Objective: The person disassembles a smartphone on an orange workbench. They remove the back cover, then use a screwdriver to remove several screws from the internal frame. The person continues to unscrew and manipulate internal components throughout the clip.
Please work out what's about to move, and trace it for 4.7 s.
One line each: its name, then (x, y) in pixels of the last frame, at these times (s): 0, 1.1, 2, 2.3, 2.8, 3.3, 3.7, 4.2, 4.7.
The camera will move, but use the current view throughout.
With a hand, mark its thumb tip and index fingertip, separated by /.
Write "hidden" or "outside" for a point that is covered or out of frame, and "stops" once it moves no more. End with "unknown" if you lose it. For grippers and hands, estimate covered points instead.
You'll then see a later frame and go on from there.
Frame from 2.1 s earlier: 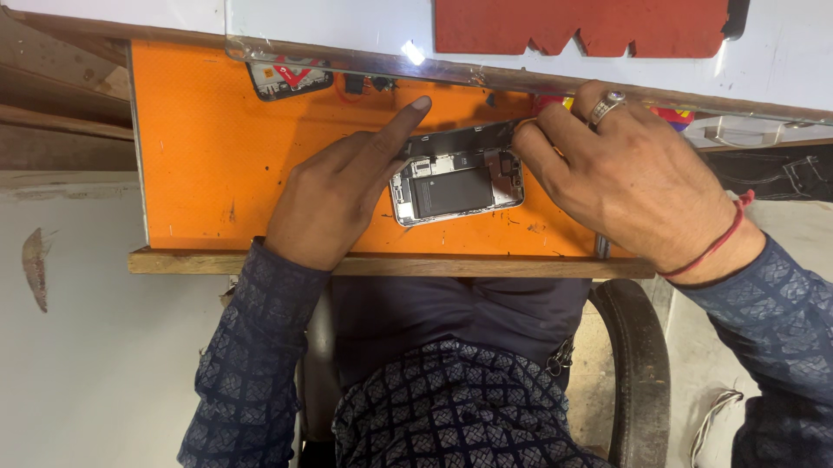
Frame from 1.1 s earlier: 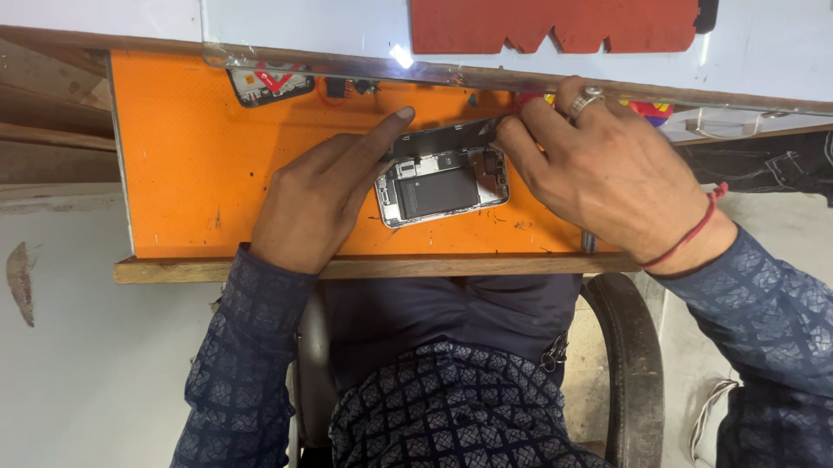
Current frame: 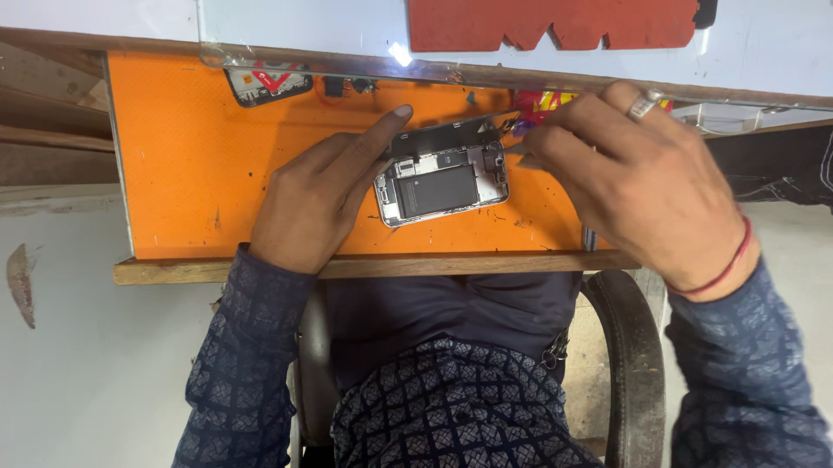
red-capped precision screwdriver: (523, 149) (578, 108) (472, 146) (464, 151) (445, 155) (443, 158) (453, 153) (455, 160) (450, 155)
right hand: (549, 161)/(540, 147) (569, 115)/(628, 57) (485, 158)/(487, 112) (474, 159)/(470, 117) (447, 168)/(453, 132) (463, 167)/(447, 139) (462, 172)/(449, 131) (462, 161)/(444, 126) (465, 161)/(444, 129)

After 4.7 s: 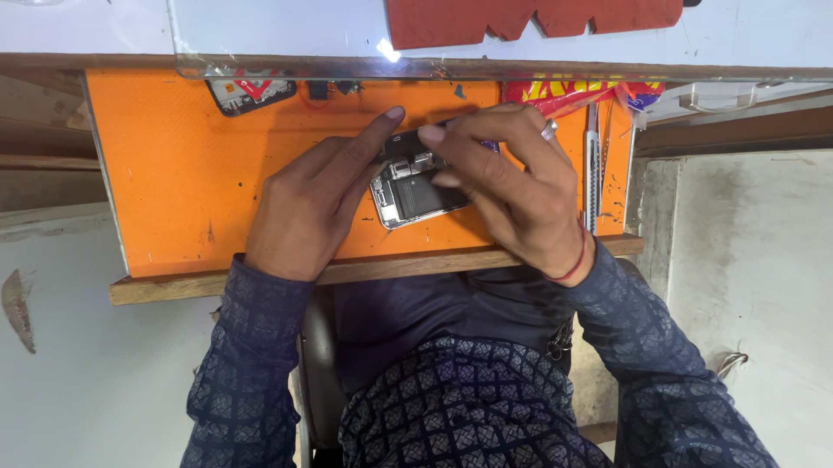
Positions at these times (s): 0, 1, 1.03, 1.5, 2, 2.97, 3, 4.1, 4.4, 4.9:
opened smartphone: (429, 178) (438, 176) (439, 175) (446, 174) (443, 174) (427, 176) stops
red-capped precision screwdriver: (440, 159) (615, 85) (652, 55) hidden hidden (451, 148) (450, 148) (449, 144) (441, 149) (445, 157)
right hand: (456, 163)/(432, 133) (585, 95)/(713, 7) (605, 78)/outside outside outside (453, 157)/(456, 114) (453, 156)/(456, 114) (430, 162)/(451, 110) (436, 160)/(434, 122) (442, 167)/(437, 133)

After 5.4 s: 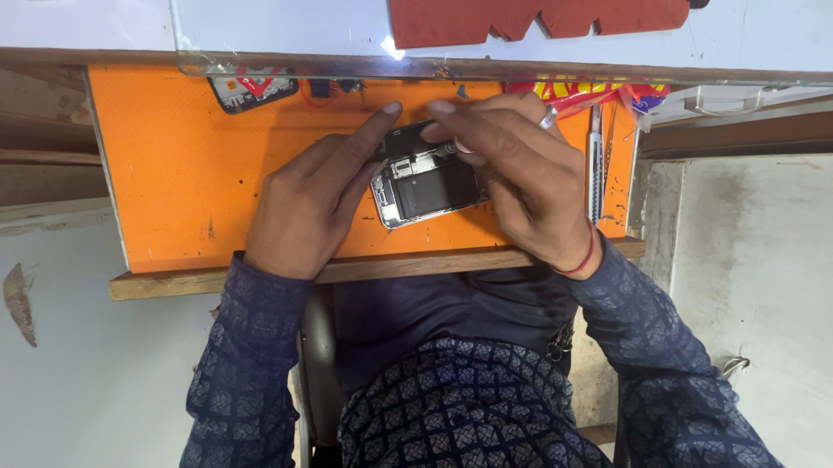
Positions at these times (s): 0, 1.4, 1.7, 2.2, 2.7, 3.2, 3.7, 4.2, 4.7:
red-capped precision screwdriver: (453, 147) hidden hidden (511, 138) (435, 166) (429, 161) (420, 174) (419, 176) (425, 161)
right hand: (453, 160)/(442, 127) outside unknown

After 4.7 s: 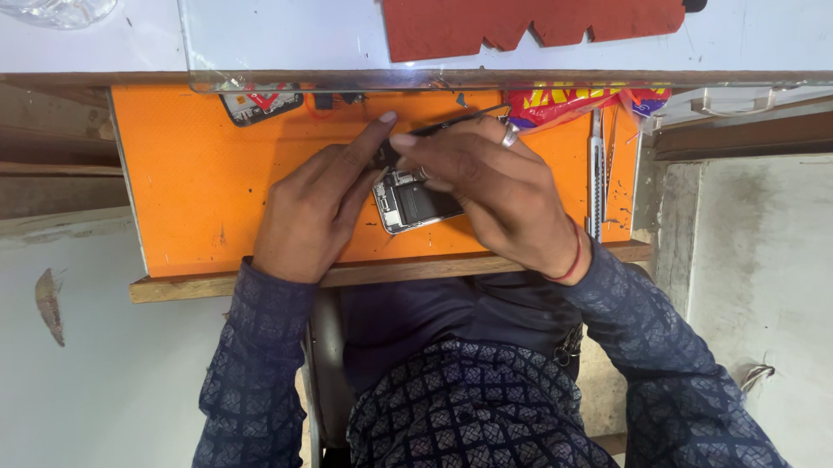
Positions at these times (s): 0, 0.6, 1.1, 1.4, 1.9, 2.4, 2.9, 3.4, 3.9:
red-capped precision screwdriver: (422, 172) (452, 161) (431, 167) (431, 168) (429, 169) (415, 173) (418, 178) (461, 159) (455, 176)
right hand: (441, 181)/(409, 148) (455, 168)/(460, 111) (429, 180)/(422, 131) (429, 181)/(422, 133) (424, 185)/(418, 137) (428, 186)/(403, 166) (418, 196)/(405, 147) (450, 174)/(464, 107) (457, 182)/(435, 157)

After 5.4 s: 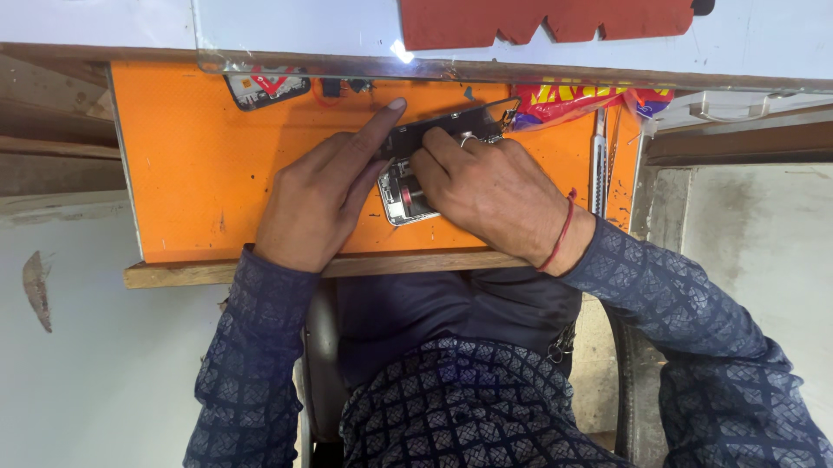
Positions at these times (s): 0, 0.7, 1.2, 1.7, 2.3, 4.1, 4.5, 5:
opened smartphone: (433, 168) (439, 170) (447, 168) (447, 163) (441, 167) (449, 166) stops
red-capped precision screwdriver: (415, 195) (529, 176) hidden hidden (459, 201) hidden (601, 119) (532, 133)
right hand: (440, 181)/(437, 166) (511, 175)/(511, 159) unknown

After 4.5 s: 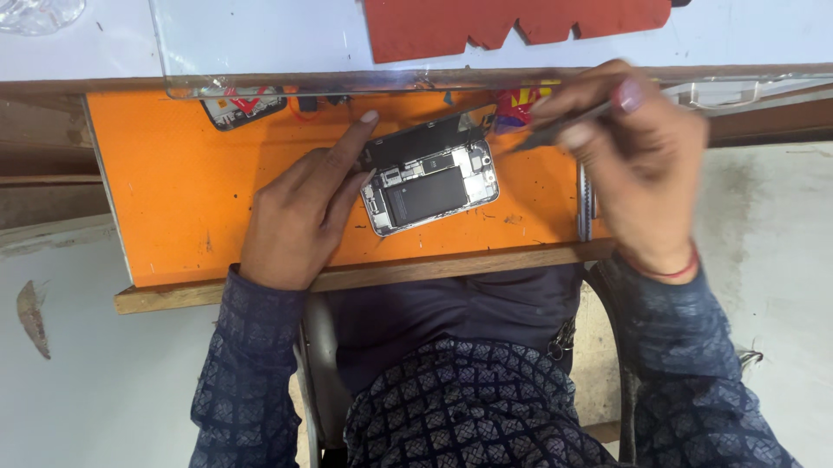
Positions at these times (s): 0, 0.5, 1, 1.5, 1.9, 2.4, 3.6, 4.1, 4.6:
red-capped precision screwdriver: (573, 124) (506, 140) (506, 134) (502, 134) (499, 137) (497, 144) (495, 155) (505, 134) (514, 139)
left hand: (367, 178)/(368, 112) (368, 179)/(369, 114) (371, 180)/(369, 114) (370, 179)/(367, 115) (368, 179)/(368, 115) (369, 180)/(365, 117) (369, 177)/(366, 112) (377, 173)/(373, 100) (378, 171)/(374, 96)
right hand: (572, 112)/(562, 104) (507, 143)/(507, 93) (504, 144)/(505, 99) (487, 147)/(503, 100) (516, 139)/(503, 106) (518, 144)/(490, 114) (523, 153)/(493, 118) (507, 142)/(505, 90) (512, 145)/(533, 82)

